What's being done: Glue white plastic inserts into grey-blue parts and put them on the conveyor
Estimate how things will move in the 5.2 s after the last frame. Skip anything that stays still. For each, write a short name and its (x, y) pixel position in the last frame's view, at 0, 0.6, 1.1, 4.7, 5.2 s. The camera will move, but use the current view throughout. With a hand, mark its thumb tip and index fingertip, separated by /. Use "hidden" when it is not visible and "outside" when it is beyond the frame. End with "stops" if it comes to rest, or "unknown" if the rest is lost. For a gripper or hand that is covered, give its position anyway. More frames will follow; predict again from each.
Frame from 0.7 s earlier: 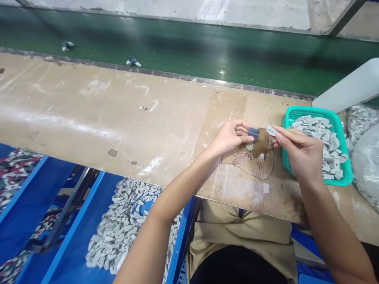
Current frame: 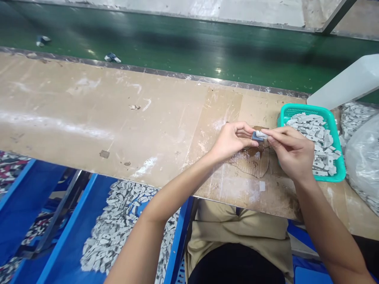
grey-blue plastic part: (258, 137) (256, 137) (250, 132) hidden hidden
white plastic insert: (260, 134) (255, 134) (252, 124) hidden hidden
left hand: (262, 146)/(254, 136) (260, 143)/(255, 135) (256, 132)/(252, 114) (178, 209)/(174, 205) unknown
right hand: (270, 137)/(260, 131) (269, 139)/(254, 134) (296, 126)/(291, 113) unknown

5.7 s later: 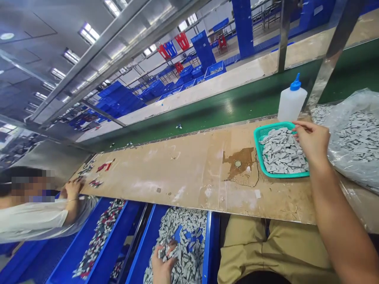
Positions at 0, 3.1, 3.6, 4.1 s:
handful of white inserts: (165, 252) hidden hidden (148, 219)
right hand: (296, 127)/(291, 122) (277, 136)/(268, 134) (277, 138)/(270, 136) (281, 135)/(275, 134)

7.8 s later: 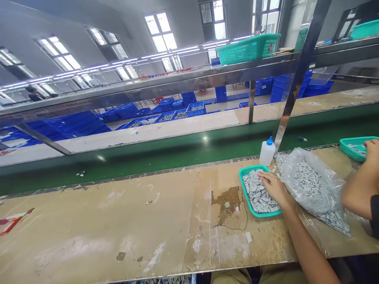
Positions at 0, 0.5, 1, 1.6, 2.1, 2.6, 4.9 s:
handful of white inserts: hidden hidden (234, 198) (254, 175) (256, 174) hidden hidden
right hand: (262, 177)/(256, 176) (263, 176)/(257, 175) (271, 172)/(264, 169) (263, 169)/(258, 166) (263, 173)/(258, 167) (266, 174)/(258, 168) (270, 171)/(263, 170)

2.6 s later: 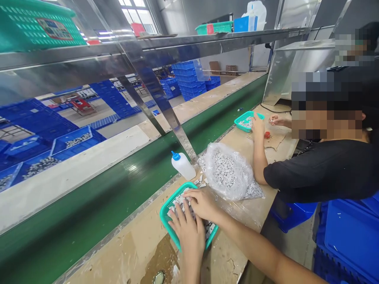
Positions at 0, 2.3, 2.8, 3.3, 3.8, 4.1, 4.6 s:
right hand: (191, 199)/(179, 199) (189, 197)/(187, 195) (190, 196)/(186, 195) (191, 194)/(187, 194) (195, 187)/(188, 190) (191, 193)/(186, 196) (199, 185)/(192, 185)

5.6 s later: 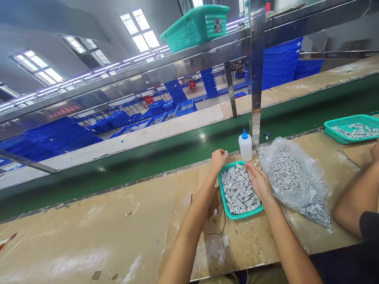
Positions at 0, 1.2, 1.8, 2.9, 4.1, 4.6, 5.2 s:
grey-blue plastic part: (267, 136) (267, 136) (267, 136) (267, 136) (267, 136) (267, 136) (193, 165)
white plastic insert: hidden hidden (205, 193) (203, 208) (201, 210) (201, 205) (202, 204)
left hand: (227, 155)/(227, 155) (183, 192)/(188, 188) (180, 178)/(184, 175) (181, 179)/(185, 175) (182, 178)/(186, 175) (199, 163)/(200, 163) (195, 159)/(198, 160)
right hand: (252, 166)/(246, 165) (227, 178)/(233, 177) (202, 196)/(202, 186) (204, 210)/(202, 205) (201, 211)/(202, 212) (204, 207)/(200, 208) (204, 205)/(203, 209)

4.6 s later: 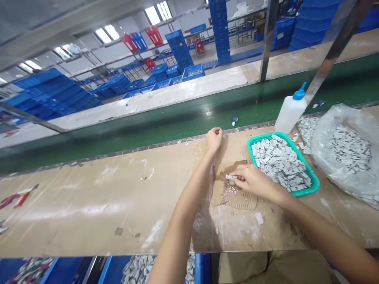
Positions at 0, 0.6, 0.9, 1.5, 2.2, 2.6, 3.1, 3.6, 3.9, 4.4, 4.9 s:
grey-blue plastic part: (235, 121) (220, 128) (214, 154) (218, 175) (220, 177) (224, 177) (207, 157) (200, 126) stops
white plastic insert: (229, 177) (230, 176) (231, 175) (229, 165) (229, 164) (231, 164) (210, 149) hidden hidden hidden hidden
grey-blue plastic part: (319, 104) (319, 104) (319, 104) (319, 104) (319, 104) (319, 104) (319, 104) (319, 104) (319, 104) (250, 114) (206, 162)
left hand: (221, 131)/(222, 131) (217, 125)/(221, 127) (214, 151)/(213, 151) (229, 171)/(228, 165) (230, 171)/(230, 165) (232, 168)/(227, 156) (210, 154)/(208, 147) (206, 136)/(202, 129) (229, 128)/(231, 122) (247, 116)/(245, 114) (217, 148)/(219, 147)
right hand: (234, 179)/(227, 180) (233, 177)/(231, 181) (233, 176)/(228, 178) (237, 167)/(228, 164) (239, 169)/(227, 169) (240, 164)/(231, 159) (263, 160)/(258, 155) (258, 155)/(253, 151) (259, 150)/(256, 152) (265, 150)/(257, 147) (245, 164)/(241, 161)

